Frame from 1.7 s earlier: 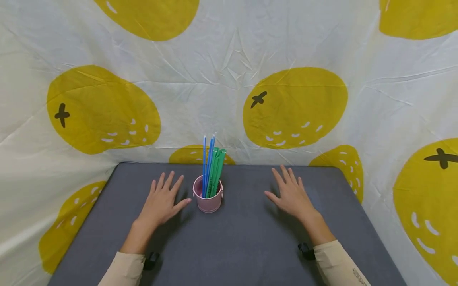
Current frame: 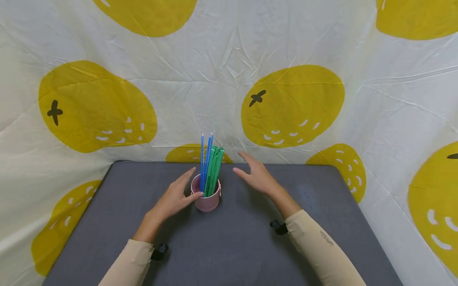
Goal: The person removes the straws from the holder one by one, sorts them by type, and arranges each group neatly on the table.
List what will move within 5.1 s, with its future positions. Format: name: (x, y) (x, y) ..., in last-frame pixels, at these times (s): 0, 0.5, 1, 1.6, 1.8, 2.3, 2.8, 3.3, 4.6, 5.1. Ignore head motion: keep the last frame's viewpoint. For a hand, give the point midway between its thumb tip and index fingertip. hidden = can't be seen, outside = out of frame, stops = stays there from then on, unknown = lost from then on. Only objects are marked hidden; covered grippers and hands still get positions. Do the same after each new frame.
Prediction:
green wrapped straw: hidden hidden (216, 172) (216, 172) (216, 171) (217, 167) (224, 157) (233, 147) (244, 172) (238, 186)
right hand: (240, 161) (229, 161) (224, 162) (224, 162) (224, 160) (226, 153) (232, 140) (243, 128) (251, 151) (245, 164)

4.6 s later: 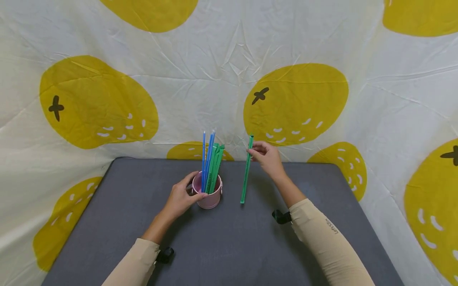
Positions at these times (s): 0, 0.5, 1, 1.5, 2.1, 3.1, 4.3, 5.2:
green wrapped straw: (247, 169) (240, 184) (234, 196) (231, 200) stops
right hand: (253, 148) (247, 161) (240, 173) (237, 180) (236, 182) (234, 184) (226, 161) (224, 159)

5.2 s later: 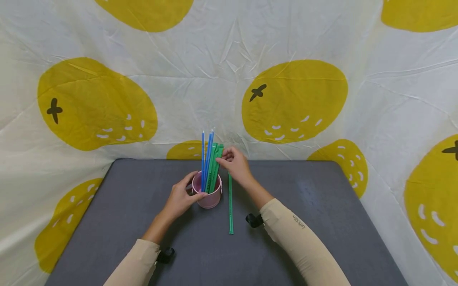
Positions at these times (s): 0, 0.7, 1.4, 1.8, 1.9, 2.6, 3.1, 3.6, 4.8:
green wrapped straw: (216, 169) (217, 168) (224, 159) (228, 155) (228, 155) (241, 148) (245, 165) (244, 182) (237, 202)
right hand: (224, 158) (225, 154) (231, 141) (236, 136) (238, 135) (250, 126) (254, 141) (249, 160) (241, 180)

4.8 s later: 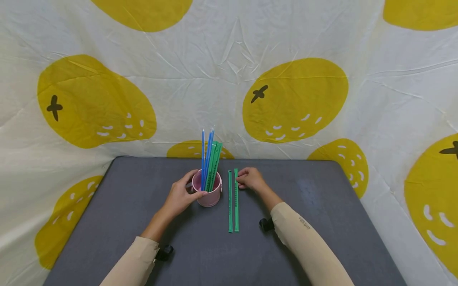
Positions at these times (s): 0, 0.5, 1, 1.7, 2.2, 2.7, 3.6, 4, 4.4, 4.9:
green wrapped straw: hidden hidden hidden hidden hidden hidden (216, 167) (216, 165) (220, 161) (227, 153)
right hand: (241, 178) (240, 178) (240, 178) (241, 179) (239, 170) (228, 159) (222, 159) (223, 157) (226, 150) (236, 139)

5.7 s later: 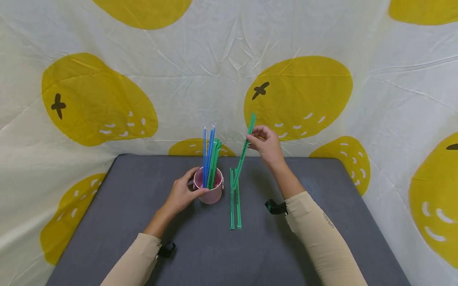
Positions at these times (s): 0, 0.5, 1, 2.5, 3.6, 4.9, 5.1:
green wrapped straw: (244, 152) (248, 171) (249, 187) (242, 198) stops
right hand: (253, 134) (255, 153) (253, 168) (247, 181) (247, 181) (230, 157) (226, 156)

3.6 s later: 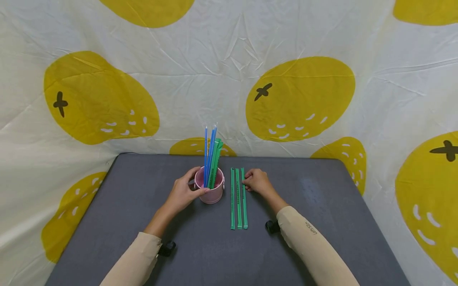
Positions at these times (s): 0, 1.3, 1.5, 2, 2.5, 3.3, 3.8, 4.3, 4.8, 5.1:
green wrapped straw: hidden hidden hidden (216, 165) (216, 164) (222, 154) (231, 144) (242, 141) (250, 147) (253, 153)
right hand: (248, 182) (231, 157) (227, 155) (223, 155) (223, 155) (229, 139) (241, 125) (252, 120) (258, 126) (260, 132)

